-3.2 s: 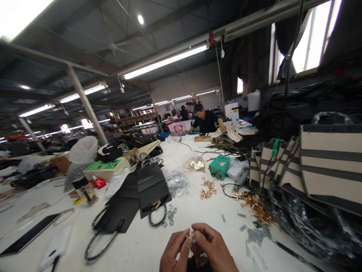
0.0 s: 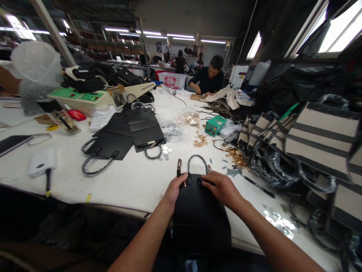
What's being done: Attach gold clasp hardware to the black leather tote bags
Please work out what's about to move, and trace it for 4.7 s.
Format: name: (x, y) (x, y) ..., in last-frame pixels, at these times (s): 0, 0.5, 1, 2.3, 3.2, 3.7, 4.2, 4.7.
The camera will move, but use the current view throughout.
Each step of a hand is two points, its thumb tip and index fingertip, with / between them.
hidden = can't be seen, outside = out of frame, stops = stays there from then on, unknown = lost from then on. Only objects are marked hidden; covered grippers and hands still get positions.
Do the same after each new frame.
right hand: (204, 183)/(199, 180) (201, 185)/(196, 183) (204, 185)/(198, 180) (203, 182)/(200, 182) (205, 185)/(200, 184) (203, 187)/(200, 188) (200, 185)/(200, 185) (200, 187)/(203, 192)

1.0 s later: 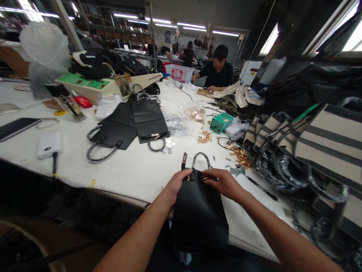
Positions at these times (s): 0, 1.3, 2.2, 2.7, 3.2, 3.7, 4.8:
black leather tote bag: (199, 207) (199, 201) (199, 202) (199, 203) (198, 203) (197, 204) (193, 183)
right hand: (206, 181)/(201, 176) (206, 179)/(202, 178) (207, 181)/(202, 180) (205, 183)/(202, 184) (202, 181)/(202, 181) (202, 183)/(205, 188) (203, 184)/(201, 187)

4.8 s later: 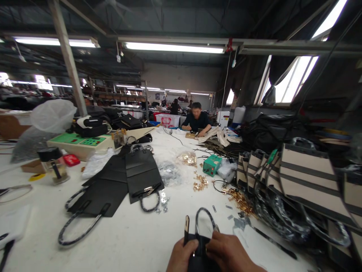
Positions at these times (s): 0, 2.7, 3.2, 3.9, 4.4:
black leather tote bag: (201, 255) outside outside outside outside
small gold clasp fitting: (207, 248) (211, 258) hidden hidden hidden
left hand: (199, 240)/(200, 245) (196, 249)/(198, 253) outside/(208, 266) outside outside
right hand: (212, 254)/(212, 259) (214, 259)/(210, 253) outside/(229, 249) outside outside

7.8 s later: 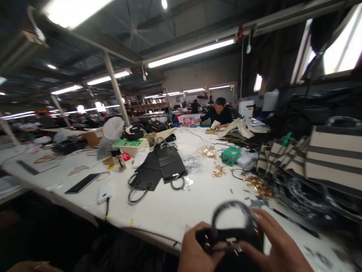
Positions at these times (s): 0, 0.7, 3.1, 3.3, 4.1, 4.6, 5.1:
black leather tote bag: (232, 251) (217, 248) (218, 217) (222, 223) (217, 213) (214, 207) (218, 211)
small gold clasp fitting: hidden hidden hidden hidden hidden (238, 164) (191, 200)
left hand: (224, 248)/(216, 240) (192, 211)/(193, 204) (195, 195)/(200, 194) (198, 198)/(199, 203) unknown
right hand: (243, 237)/(242, 215) (225, 203)/(223, 202) (188, 197)/(194, 195) (200, 182)/(202, 185) (240, 174)/(243, 174) (237, 161)/(236, 167) (194, 199)/(192, 203)

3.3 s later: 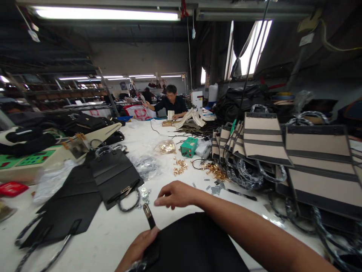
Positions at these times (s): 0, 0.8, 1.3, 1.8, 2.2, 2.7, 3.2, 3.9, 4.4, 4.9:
black leather tote bag: (192, 246) (185, 233) (181, 227) (185, 230) (185, 230) (185, 229) (187, 228) (182, 216) (194, 213) (192, 212)
small gold clasp fitting: hidden hidden (200, 165) (150, 231) (146, 234) (147, 237) (148, 237) hidden hidden hidden
right hand: (158, 203)/(162, 203) (201, 168)/(203, 167) (199, 161)/(198, 168) (153, 229)/(152, 234) (150, 234)/(148, 238) (151, 237)/(149, 240) (152, 238)/(148, 241) (150, 252)/(147, 256) (156, 239)/(160, 245) (157, 242)/(159, 241)

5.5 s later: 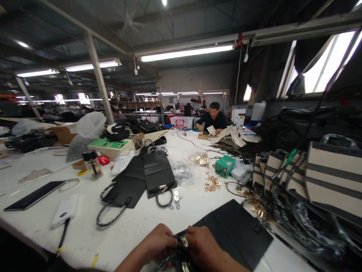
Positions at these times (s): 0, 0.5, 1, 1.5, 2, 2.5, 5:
black leather tote bag: (225, 236) (228, 235) (227, 233) (227, 233) (225, 254) (222, 252) hidden
left hand: (178, 246)/(176, 248) (179, 245)/(177, 247) (178, 248)/(177, 253) (180, 247)/(177, 255) (176, 250)/(180, 250) (174, 251)/(177, 252) (154, 192)/(149, 191)
right hand: (185, 246)/(185, 249) (181, 247)/(179, 246) (180, 249)/(177, 245) (180, 252)/(180, 250) (181, 247)/(177, 247) (185, 248)/(180, 249) (208, 232)/(214, 251)

